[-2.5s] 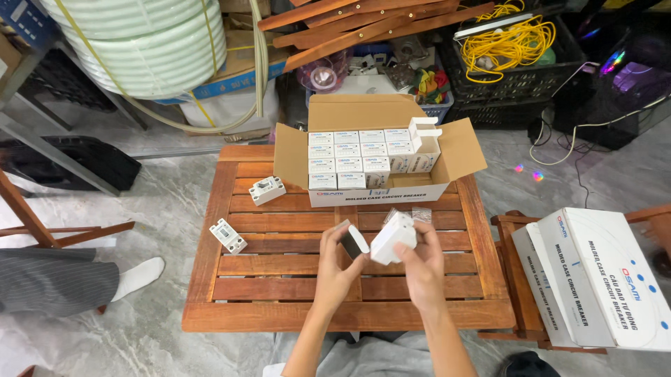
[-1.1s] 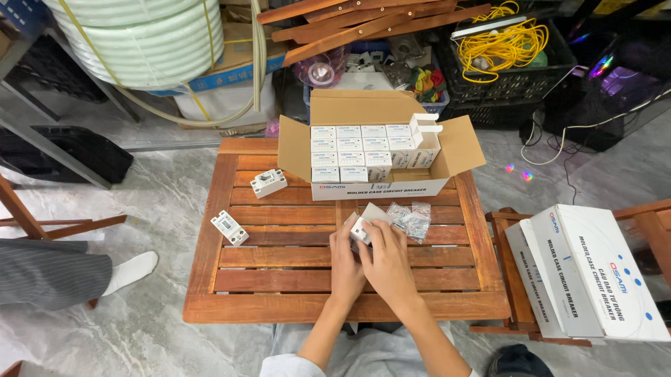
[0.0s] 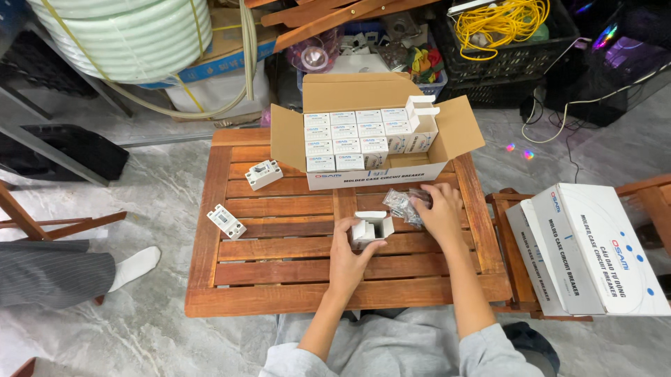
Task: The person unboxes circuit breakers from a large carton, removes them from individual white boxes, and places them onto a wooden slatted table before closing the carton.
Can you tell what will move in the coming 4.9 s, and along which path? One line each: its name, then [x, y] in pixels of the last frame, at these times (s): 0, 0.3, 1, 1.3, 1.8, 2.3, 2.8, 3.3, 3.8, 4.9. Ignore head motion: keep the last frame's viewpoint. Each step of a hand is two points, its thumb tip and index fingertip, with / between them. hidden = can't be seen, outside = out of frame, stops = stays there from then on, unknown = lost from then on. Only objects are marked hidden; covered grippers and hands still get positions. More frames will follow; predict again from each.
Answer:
white circuit breaker: [363, 231] [363, 232] [359, 229] [335, 227] hidden hidden hidden hidden hidden hidden
small white product box: [369, 232] [369, 233] [364, 228] [340, 226] [337, 230] [335, 231] [336, 233] [335, 233] [332, 231] [327, 230]
small clear bag of screws: [419, 196] [419, 195] [442, 185] [429, 185] [341, 229] hidden hidden hidden hidden hidden
left hand: [384, 243]/[356, 222] [383, 243]/[356, 222] [374, 237]/[349, 222] [347, 235]/[323, 221] [344, 239]/[324, 223] [345, 241]/[326, 224] [345, 243]/[327, 225] [344, 242]/[327, 225] [343, 241]/[326, 224] [332, 245]/[318, 223]
right hand: [412, 201]/[422, 189] [418, 192]/[425, 192] [455, 181]/[455, 180] [438, 183]/[441, 178] [346, 234]/[340, 226] [349, 226]/[346, 227] [349, 228]/[347, 228] [353, 227]/[344, 226] [343, 228]/[339, 222] unknown

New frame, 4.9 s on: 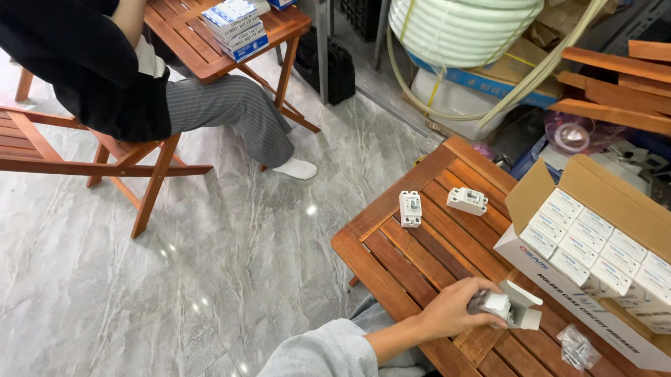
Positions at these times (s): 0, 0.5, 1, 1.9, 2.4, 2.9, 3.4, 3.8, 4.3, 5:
small white product box: [505, 308] [502, 306] [505, 294] [502, 322] [502, 325] [499, 326] [503, 324] [502, 325] [496, 329] [652, 311]
left hand: [501, 324]/[498, 292] [498, 321]/[496, 290] [506, 314]/[499, 283] [505, 336]/[508, 313] [507, 335]/[514, 317] [500, 335]/[500, 318] [506, 330]/[512, 322] [506, 336]/[509, 327] [478, 334]/[504, 310] [547, 307]/[571, 280]

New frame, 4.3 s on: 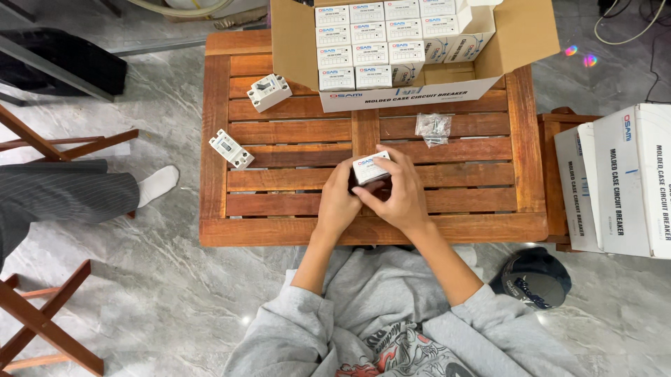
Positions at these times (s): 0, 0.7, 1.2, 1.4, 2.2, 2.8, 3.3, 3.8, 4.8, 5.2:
small white product box: [372, 170] [442, 50] [405, 68] stops
white circuit breaker: [231, 150] [231, 150] [231, 150] [231, 150] [231, 150] [232, 144] [378, 118] [381, 123] [377, 130] [376, 133]
left hand: [364, 187]/[361, 153] [387, 118]/[377, 84] [379, 113]/[375, 87] [379, 116]/[376, 88] [352, 139]/[350, 114] [257, 160]/[220, 125] [384, 145]/[360, 94] [386, 148]/[374, 110] [378, 153]/[375, 110] [375, 150]/[373, 115]
right hand: [358, 186]/[375, 161] [424, 61]/[456, 28] [387, 79]/[413, 59] [390, 82]/[408, 69] [375, 138]/[379, 120] [378, 136]/[374, 134] [385, 141]/[387, 114] [383, 143]/[392, 110] [370, 154]/[389, 103] [367, 159]/[383, 106]

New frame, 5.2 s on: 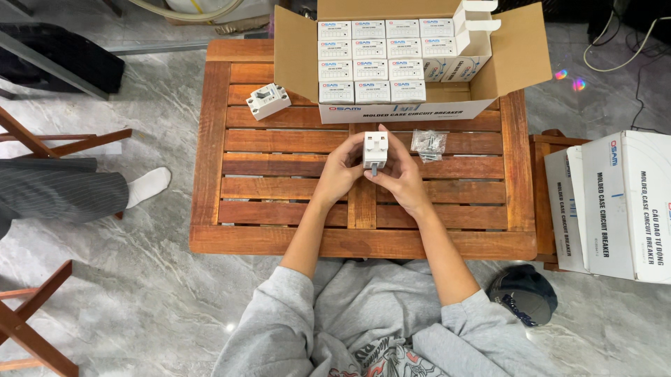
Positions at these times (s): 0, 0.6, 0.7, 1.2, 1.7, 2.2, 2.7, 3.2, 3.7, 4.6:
white circuit breaker: [375, 150] [377, 143] [376, 142] [376, 146] [378, 143] [379, 138] [370, 137] [373, 141] stops
left hand: [373, 166]/[373, 132] [381, 167]/[370, 119] [383, 167]/[366, 115] [390, 179]/[367, 116] [382, 166]/[367, 120] [368, 145]/[360, 112] [366, 147]/[355, 118] [360, 140]/[360, 120] [362, 144]/[353, 117] [376, 154]/[369, 126]
right hand: [365, 175]/[384, 125] [376, 167]/[386, 127] [378, 164]/[385, 127] [391, 151]/[387, 127] [400, 150]/[387, 130] [407, 144]/[390, 130] [395, 148]/[382, 134] [392, 150]/[384, 133] [394, 147]/[386, 130] [390, 151]/[393, 130]

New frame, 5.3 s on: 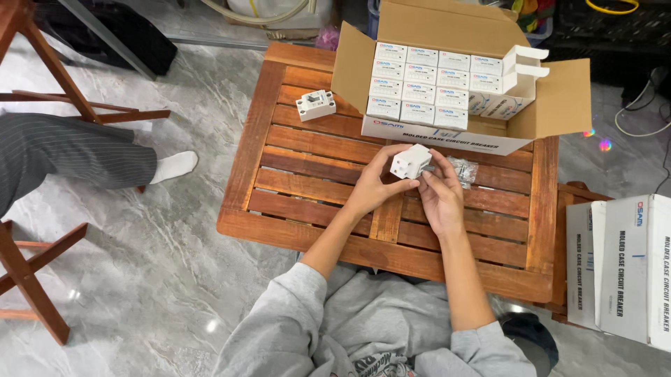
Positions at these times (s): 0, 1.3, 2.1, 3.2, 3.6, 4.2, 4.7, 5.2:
white circuit breaker: [410, 162] [414, 161] [422, 167] [419, 160] [408, 152] [424, 157] [419, 162] [427, 161]
left hand: [417, 184]/[409, 145] [423, 186]/[406, 130] [416, 182]/[417, 148] [414, 181]/[413, 147] [409, 176]/[401, 141] [410, 173]/[413, 149] [411, 176]/[412, 150] [412, 175]/[417, 155]
right hand: [426, 172]/[432, 151] [419, 178]/[427, 148] [427, 178]/[437, 153] [429, 172]/[438, 146] [414, 179]/[421, 151] [432, 170]/[438, 148] [427, 172]/[431, 147] [438, 171]/[436, 152]

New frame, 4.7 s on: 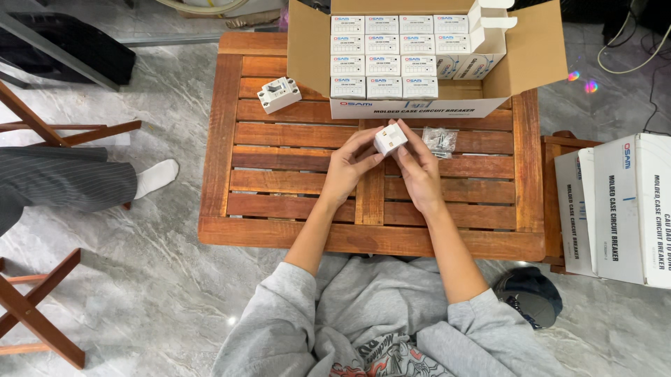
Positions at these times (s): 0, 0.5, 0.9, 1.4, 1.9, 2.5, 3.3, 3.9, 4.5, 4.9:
white circuit breaker: [390, 139] [399, 137] [400, 134] [414, 128] [402, 132] [407, 137] [339, 144] [332, 147] [335, 161] [336, 160]
small white product box: [489, 45] [489, 45] [489, 45] [489, 45] [489, 45] [338, 139] [344, 156] [342, 158] [349, 157] [349, 158]
left hand: [384, 155]/[381, 128] [384, 155]/[386, 133] [385, 152]/[385, 130] [439, 107]/[445, 85] [530, 58]/[492, 21] [367, 148]/[327, 115] [362, 168]/[324, 131] [361, 169]/[322, 133] [364, 175]/[318, 136] [367, 175]/[320, 137]
right hand: [400, 148]/[400, 121] [411, 145]/[408, 125] [411, 142]/[406, 128] [404, 148]/[414, 130] [403, 145]/[408, 138] [407, 148]/[420, 131] [330, 161]/[349, 137] [336, 164]/[340, 138] [390, 153]/[390, 141] [431, 147]/[441, 143]

